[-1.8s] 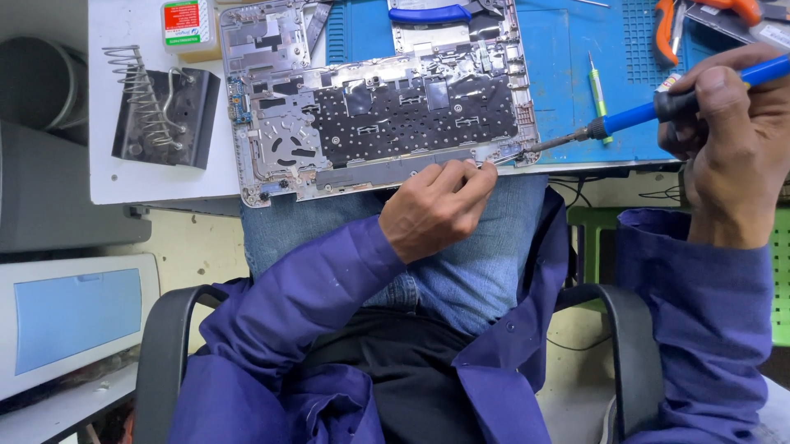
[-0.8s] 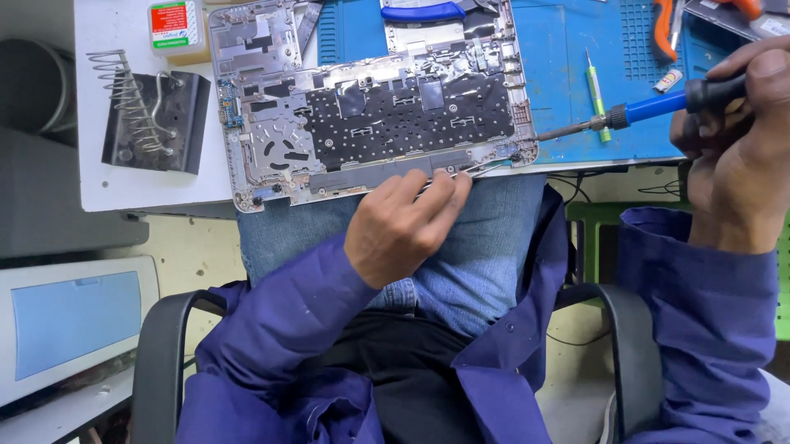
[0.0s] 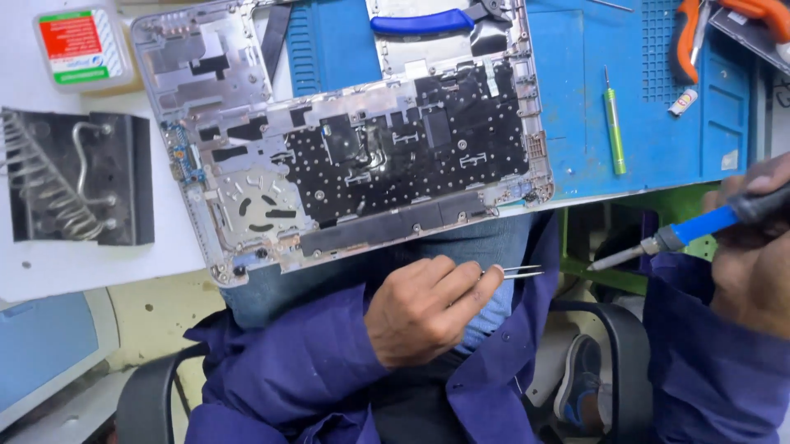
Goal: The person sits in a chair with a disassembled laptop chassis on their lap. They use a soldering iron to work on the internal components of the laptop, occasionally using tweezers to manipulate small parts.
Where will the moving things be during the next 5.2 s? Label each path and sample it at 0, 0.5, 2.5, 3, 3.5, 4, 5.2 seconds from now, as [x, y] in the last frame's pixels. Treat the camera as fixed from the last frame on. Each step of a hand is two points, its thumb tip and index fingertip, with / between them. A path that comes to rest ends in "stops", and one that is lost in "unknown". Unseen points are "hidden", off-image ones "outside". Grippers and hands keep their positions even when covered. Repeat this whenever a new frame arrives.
blue soldering iron: [722, 218] [716, 213] [650, 175] [588, 85] [623, 95] [667, 102] [652, 112]
metal tweezers: [500, 273] [484, 255] [161, 262] [195, 234] [260, 236] [208, 195] hidden
silver laptop chassis with black keyboard backing: [346, 130] [346, 130] [378, 127] [376, 131] [416, 128] [438, 121] [438, 121]
left hand: [474, 285]/[497, 273] [475, 256]/[478, 255] [193, 243]/[133, 213] [198, 235]/[163, 191] [256, 233]/[226, 191] [250, 224]/[186, 148] outside
right hand: outside/[757, 193] [772, 167]/[755, 197] [669, 191]/[676, 134] [677, 69]/[624, 74] [713, 83]/[662, 80] [655, 132]/[663, 141] [719, 111]/[687, 96]

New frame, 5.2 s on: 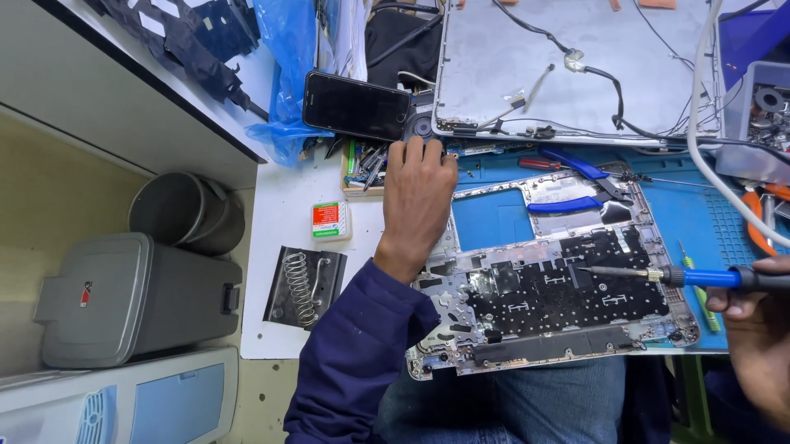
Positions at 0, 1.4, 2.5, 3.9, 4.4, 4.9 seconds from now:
blue soldering iron: [728, 279] [733, 281] [731, 282] [727, 281] [728, 284] [683, 286]
left hand: [449, 161]/[440, 168] [439, 170]/[443, 182] [438, 168]/[450, 172] [439, 181]/[454, 190] [442, 181]/[457, 197] [437, 321]/[438, 319]
right hand: outside/[759, 269] [788, 288]/[760, 269] outside/[761, 270] [789, 282]/[760, 268] outside/[768, 275] [724, 314]/[712, 301]

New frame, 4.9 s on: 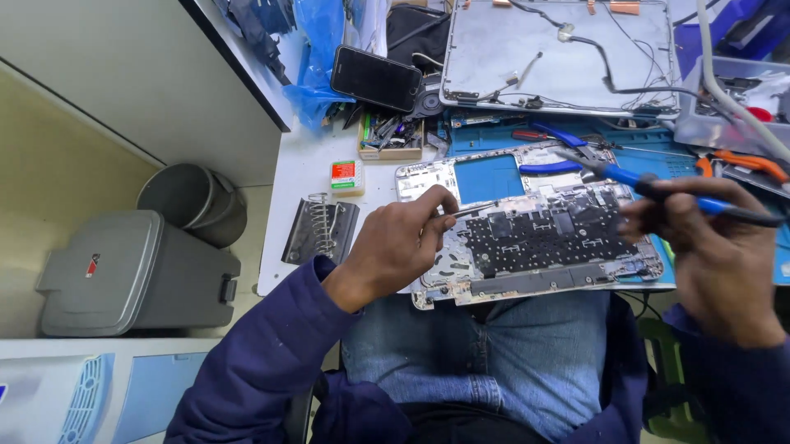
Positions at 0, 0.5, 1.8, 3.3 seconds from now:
blue soldering iron: [642, 183] [535, 214] [550, 228] [551, 279]
metal tweezers: [463, 212] [485, 263] [472, 271] [394, 306]
left hand: [447, 220]/[449, 220] [475, 268]/[486, 266] [460, 273]/[471, 275] [391, 308]/[390, 311]
right hand: [672, 198]/[663, 191] [516, 261]/[545, 217] [526, 267]/[557, 228] [588, 266]/[569, 268]

